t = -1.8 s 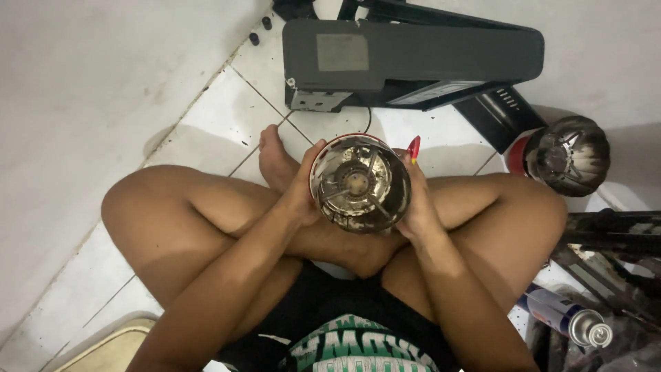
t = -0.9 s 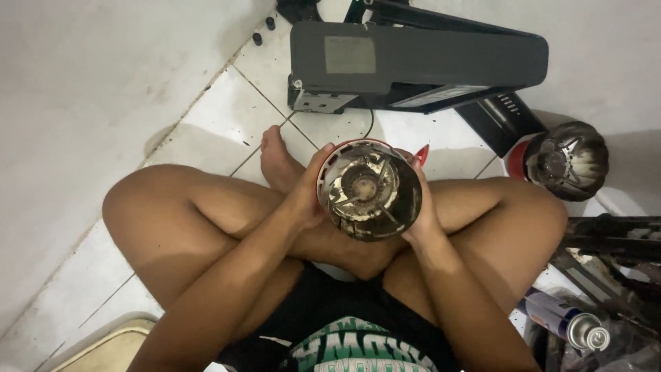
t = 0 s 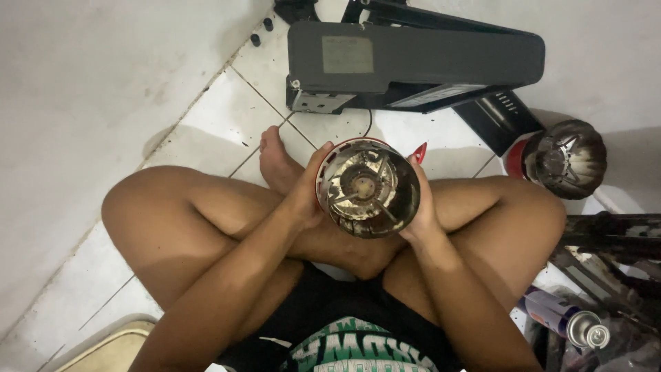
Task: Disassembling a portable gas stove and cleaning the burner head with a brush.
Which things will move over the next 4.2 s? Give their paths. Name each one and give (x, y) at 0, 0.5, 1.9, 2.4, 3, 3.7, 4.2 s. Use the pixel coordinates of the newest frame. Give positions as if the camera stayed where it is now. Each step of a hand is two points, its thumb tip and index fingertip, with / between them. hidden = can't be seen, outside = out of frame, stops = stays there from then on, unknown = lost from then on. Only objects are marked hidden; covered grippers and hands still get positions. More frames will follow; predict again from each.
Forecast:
red camping stove with steel windshield: (368, 188) (368, 182) (370, 183) (369, 182) (323, 200) (350, 162) (366, 177)
yellow paintbrush with red tip: (417, 157) (415, 154) (418, 151) (419, 152) (410, 186) (518, 179) (445, 203)
left hand: (333, 141)/(355, 147) (325, 143)/(351, 146) (325, 137)/(355, 150) (326, 140)/(354, 147) (304, 148)/(343, 150) (296, 140)/(352, 138) (317, 159)/(349, 148)
right hand: (413, 152)/(388, 156) (412, 153)/(386, 155) (411, 153)/(382, 152) (413, 152)/(384, 149) (419, 169)/(386, 159) (558, 199)/(540, 181) (437, 194)/(427, 198)

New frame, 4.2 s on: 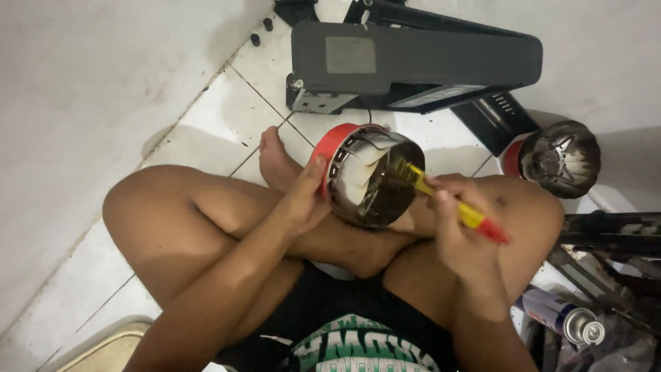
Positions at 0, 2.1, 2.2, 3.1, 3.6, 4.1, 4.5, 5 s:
red camping stove with steel windshield: (368, 175) (363, 130) (363, 129) (317, 116) (328, 144) (383, 164) (383, 178) (371, 178)
yellow paintbrush with red tip: (446, 198) hidden hidden hidden (579, 203) (424, 155) (434, 184) (417, 181)
left hand: (320, 157)/(350, 147) (316, 184)/(337, 124) (317, 182)/(334, 124) (262, 140)/(317, 128) (308, 174)/(323, 161) (395, 201)/(347, 137) (404, 213)/(364, 136) (388, 206)/(370, 138)

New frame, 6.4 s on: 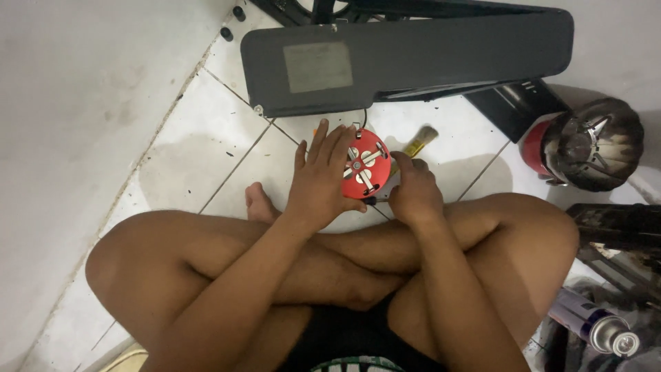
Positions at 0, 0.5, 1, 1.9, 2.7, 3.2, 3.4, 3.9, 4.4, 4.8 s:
red camping stove with steel windshield: (359, 164) (354, 163) (352, 164) (345, 159) (348, 164) (354, 168) (356, 174) (358, 172) (359, 155) (359, 155)
yellow paintbrush with red tip: (411, 151) (385, 167) stops
dark gray portable stove casing: (403, 60) (403, 60) (403, 60) (403, 60) (403, 60) (403, 60) (403, 60) (398, 108) (408, 65) (397, 24)
left hand: (363, 208)/(352, 130) (348, 186)/(340, 156) (343, 170)/(333, 168) (305, 168)/(311, 144) (342, 168)/(340, 138) (350, 170)/(335, 147) (346, 164)/(336, 164) (353, 154)/(344, 147) (313, 102)/(239, 61) (311, 73)/(277, 60)
right hand: (397, 188)/(394, 156) (373, 170)/(365, 150) (367, 162)/(369, 154) (390, 152)/(384, 140) (340, 203)/(358, 196) (367, 194)/(375, 187) (366, 191)/(375, 186) (473, 148)/(471, 149) (514, 114)/(538, 112) (523, 81)/(545, 55)

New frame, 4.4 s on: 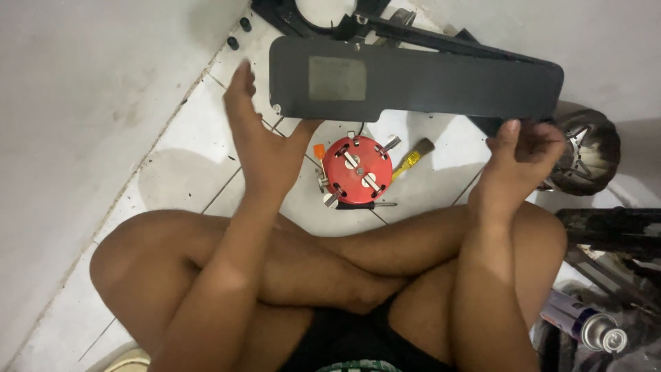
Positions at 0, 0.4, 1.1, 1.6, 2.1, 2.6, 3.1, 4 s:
dark gray portable stove casing: (413, 79) (402, 42) (409, 28) (413, 25) (410, 32) (407, 34) (407, 32) (394, 35)
left hand: (323, 111)/(256, 72) (321, 84)/(289, 72) (315, 64)/(293, 52) (324, 66)/(299, 49) (319, 78)/(297, 50) (317, 79)/(299, 57) (322, 80)/(302, 54) (311, 170)/(294, 141)
right hand: (510, 125)/(532, 124) (517, 95)/(536, 72) (493, 74)/(534, 51) (491, 68)/(540, 44) (484, 73)/(530, 42) (485, 68)/(528, 39) (481, 69)/(538, 43) (423, 149)/(413, 132)

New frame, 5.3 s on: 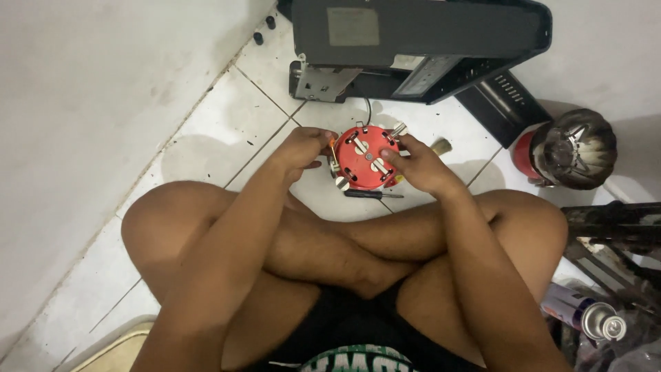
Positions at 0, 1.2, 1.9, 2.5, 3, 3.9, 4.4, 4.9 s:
red camping stove with steel windshield: (367, 157) (368, 158) (372, 153) (362, 158) (349, 160) (343, 163) stops
yellow paintbrush with red tip: (418, 162) (409, 170) (429, 176) (408, 187) (405, 172) (399, 154) stops
black-handled screwdriver: (372, 194) (372, 194) (372, 194) (372, 194) (372, 194) (390, 176) (405, 139) (388, 141)
left hand: (330, 135)/(331, 138) (331, 132)/(328, 141) (357, 150)/(330, 146) (349, 155)/(341, 141) (337, 139)/(325, 132) (326, 136)/(316, 135) stops
right hand: (383, 152)/(393, 146) (425, 134)/(417, 132) (412, 138)/(403, 138) (387, 153)/(383, 149) (388, 159)/(378, 151) (400, 191)/(401, 190) (393, 144)/(393, 135) (374, 149)/(375, 142)

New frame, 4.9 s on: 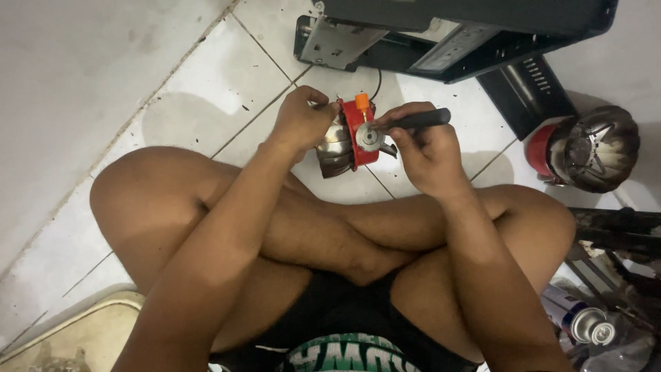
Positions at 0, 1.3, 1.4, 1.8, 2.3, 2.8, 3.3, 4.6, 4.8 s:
red camping stove with steel windshield: (347, 137) (355, 133) (355, 133) (358, 139) (353, 139) (353, 141) (353, 139) (369, 150) (367, 149)
black-handled screwdriver: (413, 121) (389, 114) (389, 117) (398, 112) (382, 124) (383, 122) (411, 120) hidden hidden
left hand: (331, 104)/(321, 103) (375, 151)/(370, 109) (372, 145)/(370, 114) (365, 155)/(370, 125) (364, 158)/(372, 126) (364, 158)/(369, 127) (366, 158)/(372, 126) (349, 98)/(345, 99) (347, 97)/(345, 97)
right hand: (393, 127)/(395, 120) (381, 121)/(388, 105) (381, 120)/(387, 106) (393, 127)/(419, 78) (394, 114)/(404, 103) (396, 117)/(407, 101) (401, 117)/(406, 97) (616, 150)/(625, 150) (603, 169)/(621, 169)

